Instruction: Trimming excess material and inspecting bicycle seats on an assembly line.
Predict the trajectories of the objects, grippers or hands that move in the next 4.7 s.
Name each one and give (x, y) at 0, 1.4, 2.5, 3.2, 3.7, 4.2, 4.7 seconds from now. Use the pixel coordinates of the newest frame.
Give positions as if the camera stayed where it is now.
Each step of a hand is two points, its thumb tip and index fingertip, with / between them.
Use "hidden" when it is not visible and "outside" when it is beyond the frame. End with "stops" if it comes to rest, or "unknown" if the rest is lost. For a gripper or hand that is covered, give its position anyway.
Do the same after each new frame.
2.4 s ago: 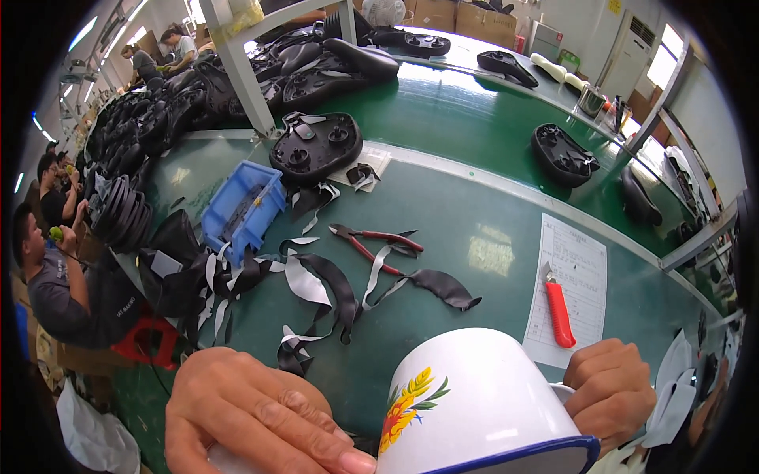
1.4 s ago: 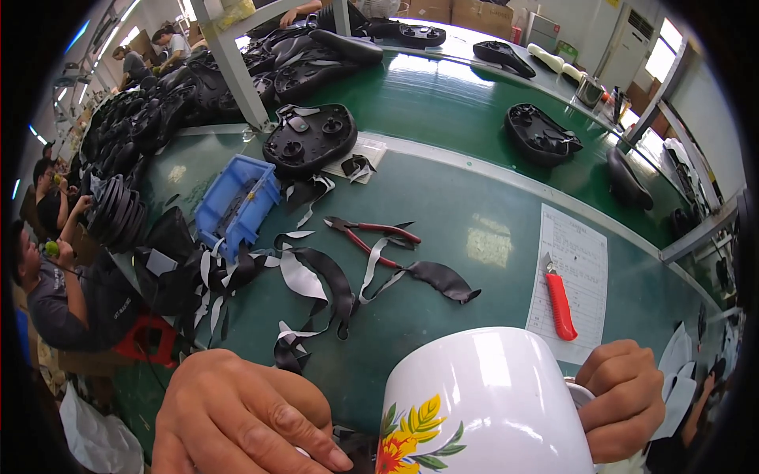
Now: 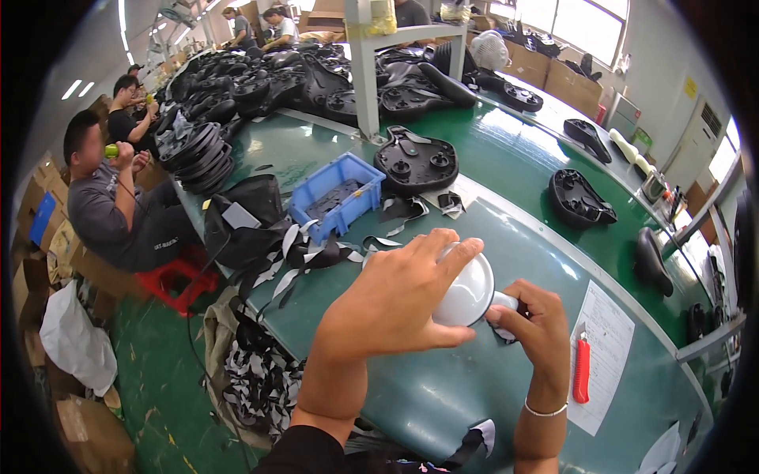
white enamel mug with flower print: (477, 296) (343, 271) stops
white enamel mug lid: (460, 284) (334, 258) stops
red utility knife: (581, 365) (581, 365) (562, 371) (531, 394) (532, 437) (558, 375) (509, 414)
black bicycle seat: (580, 198) (533, 267) (482, 361) (457, 366) (437, 389) (438, 408) (448, 400)
black and white strip of seat cover trim: hidden hidden hidden (499, 340) (499, 340) (505, 386) (463, 340)
left hand: (464, 330)/(475, 244) (493, 302)/(473, 249) (451, 340)/(445, 325) (486, 325)/(475, 326) (428, 349)/(422, 341) (461, 385)/(470, 355) (488, 348)/(477, 363)
right hand: (483, 313)/(497, 309) (601, 247)/(596, 238) (568, 375)/(567, 364) (536, 409)/(523, 384) (501, 446)/(529, 418) (523, 397)/(542, 366) (507, 437)/(517, 406)

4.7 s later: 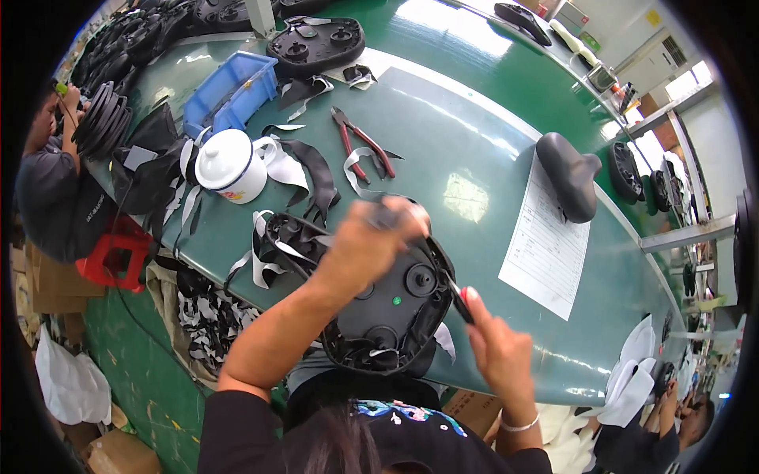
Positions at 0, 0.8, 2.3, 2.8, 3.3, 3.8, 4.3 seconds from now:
red utility knife: (464, 305) (468, 265) (449, 387) (516, 277) (602, 143) (578, 119) (521, 278)
black bicycle seat: (379, 296) (392, 294) (364, 339) (420, 330) outside stops
black bicycle seat: (625, 172) (625, 172) (625, 172) (625, 172) (625, 172) (573, 42) (406, 246)
black and white strip of seat cover trim: (385, 218) (373, 235) (227, 249) hidden hidden hidden hidden
left hand: (416, 223)/(407, 243) (346, 208)/(390, 228) (171, 268)/(203, 263) (364, 306)/(354, 263) (456, 205)/(453, 192) (441, 163)/(444, 168) (405, 180)/(399, 179)
right hand: (468, 331)/(471, 293) (495, 281)/(475, 254) (451, 402)/(464, 367) (474, 310)/(494, 269) (590, 137)/(592, 141) (568, 118)/(568, 120) (503, 292)/(512, 259)

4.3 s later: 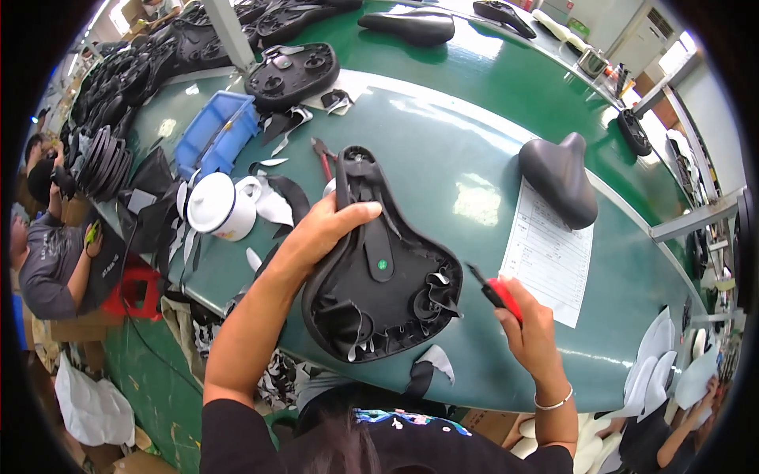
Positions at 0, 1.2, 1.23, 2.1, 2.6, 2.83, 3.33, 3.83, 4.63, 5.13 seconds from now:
red utility knife: (498, 296) (446, 290) (441, 294) (442, 310) (464, 286) (468, 337) (474, 358) (498, 378) (582, 209) (438, 366)
black bicycle seat: (560, 178) (560, 178) (560, 178) (560, 178) (560, 178) (560, 178) (560, 178) (560, 178) (552, 170) (378, 289)
black bicycle seat: (379, 273) (341, 327) (338, 328) (356, 291) (317, 345) (347, 343) (379, 346) outside stops
black and white strip of seat cover trim: (439, 290) (418, 308) (414, 312) (378, 197) (273, 308) (214, 271) (373, 209) (384, 244) (354, 280) hidden
left hand: (378, 205)/(378, 203) (400, 302)/(391, 284) (405, 304)/(392, 293) (373, 197)/(360, 212) (182, 312)/(243, 350) (173, 244)/(198, 244) (334, 145)/(345, 172) (362, 272)/(345, 254) (327, 374)/(334, 365) (359, 236)/(363, 232)
right hand: (495, 306)/(500, 272) (446, 321)/(454, 274) (442, 330)/(451, 281) (450, 332)/(451, 291) (479, 299)/(445, 278) (488, 364)/(469, 323) (481, 387)/(484, 346) (477, 391)/(492, 368) (572, 204)/(582, 197) (441, 377)/(431, 347)

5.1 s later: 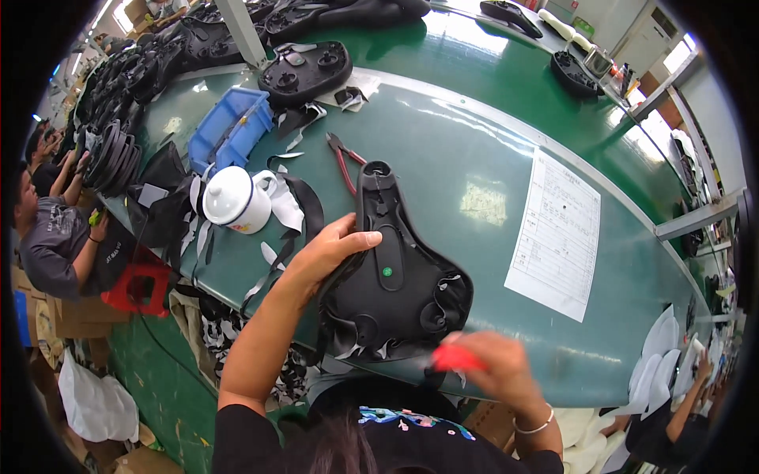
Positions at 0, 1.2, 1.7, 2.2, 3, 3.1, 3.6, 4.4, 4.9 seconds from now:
red utility knife: (452, 358) (536, 251) (482, 308) (464, 299) (478, 299) (492, 277) (512, 334) (484, 332) (465, 281)
black bicycle seat: (393, 282) (376, 322) (387, 325) (380, 316) (391, 280) (416, 309) (439, 347) (406, 304) (389, 305)
black and white strip of seat cover trim: (445, 296) (483, 288) (435, 285) (368, 239) (377, 221) (351, 233) (339, 285) hidden hidden
left hand: (376, 230)/(378, 226) (321, 295)/(285, 266) (442, 277)/(419, 289) (411, 240)/(426, 260) (341, 196)/(364, 192) (334, 239)/(378, 249) (289, 297)/(286, 281) (392, 336)/(358, 284) (355, 326)/(340, 279)
right hand: (454, 369)/(445, 339) (513, 273)/(520, 245) (488, 325)/(489, 290) (479, 328)/(477, 288) (494, 324)/(483, 289) (505, 298)/(485, 267) (527, 358)/(518, 321) (482, 352)/(495, 316) (459, 306)/(470, 272)

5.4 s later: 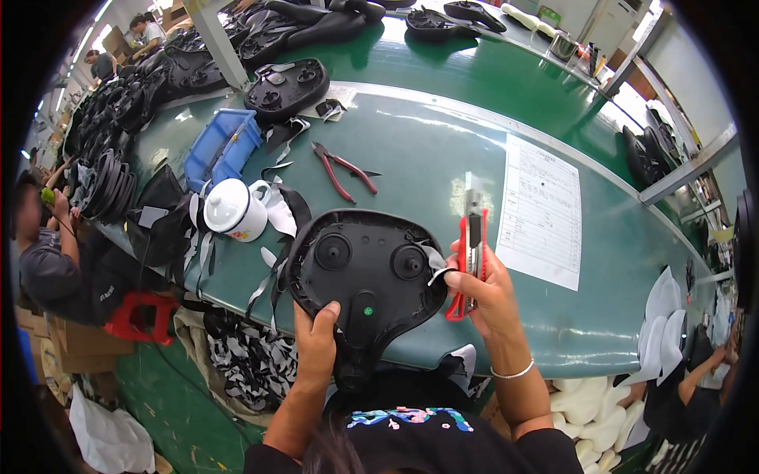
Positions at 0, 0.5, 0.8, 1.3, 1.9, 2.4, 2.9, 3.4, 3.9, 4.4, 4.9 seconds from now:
red utility knife: (471, 251) (458, 272) (447, 296) (492, 313) (488, 274) (461, 301) (453, 304) (451, 285) (453, 276) (450, 268) (442, 269)
black bicycle seat: (365, 282) (362, 279) (366, 286) (370, 294) (390, 309) (388, 309) (389, 314) (394, 322) (397, 324) (401, 327) (401, 329)
left hand: (337, 307)/(325, 274) (332, 299)/(314, 262) (342, 306)/(316, 271) (361, 327)/(331, 300) (411, 262)/(403, 248) (394, 252)/(382, 251) (381, 236)/(374, 235) (404, 233)/(401, 245) (390, 215)/(388, 230) (387, 224)/(386, 238) (329, 219)/(342, 233)
right hand: (450, 271)/(453, 245) (466, 287)/(461, 251) (451, 324)/(447, 281) (476, 326)/(488, 293) (486, 290)/(493, 259) (480, 332)/(457, 290) (474, 338)/(460, 292) (474, 319)/(459, 277) (466, 305)/(460, 257) (460, 295)/(447, 251) (460, 290)/(441, 251)

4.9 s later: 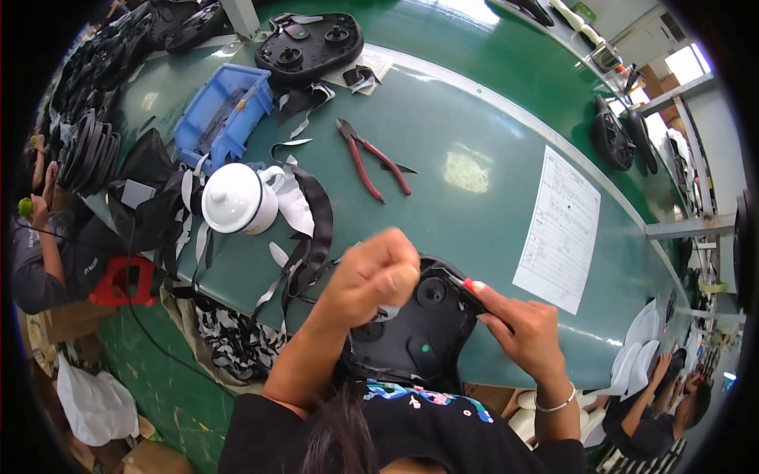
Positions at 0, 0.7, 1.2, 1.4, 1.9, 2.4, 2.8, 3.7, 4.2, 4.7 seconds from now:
red utility knife: (473, 296) (443, 294) (492, 262) (492, 278) (549, 256) (515, 185) (524, 209) (521, 210) (638, 141) (616, 112)
black bicycle seat: (410, 329) (406, 333) (422, 332) (422, 329) outside stops
black bicycle seat: hidden hidden hidden hidden hidden hidden outside outside (586, 41) (584, 35)
black bicycle seat: (642, 141) (642, 141) (642, 141) (642, 141) (642, 141) (642, 141) (642, 141) (642, 141) (642, 141) (611, 68)
left hand: (384, 261)/(390, 269) (432, 403)/(423, 389) (346, 312)/(343, 284) (419, 296)/(406, 277) (434, 112)/(431, 120) (445, 22)/(435, 23) outside outside (535, 46)/(524, 45) (540, 52)/(528, 60)
right hand: (484, 317)/(477, 282) (474, 306)/(445, 283) (470, 306)/(479, 283) (482, 299)/(490, 289) (542, 260)/(536, 263) (509, 180)/(505, 179) (511, 205)/(509, 210) (508, 204)/(508, 205) (627, 144)/(637, 146) (603, 117)/(616, 118)

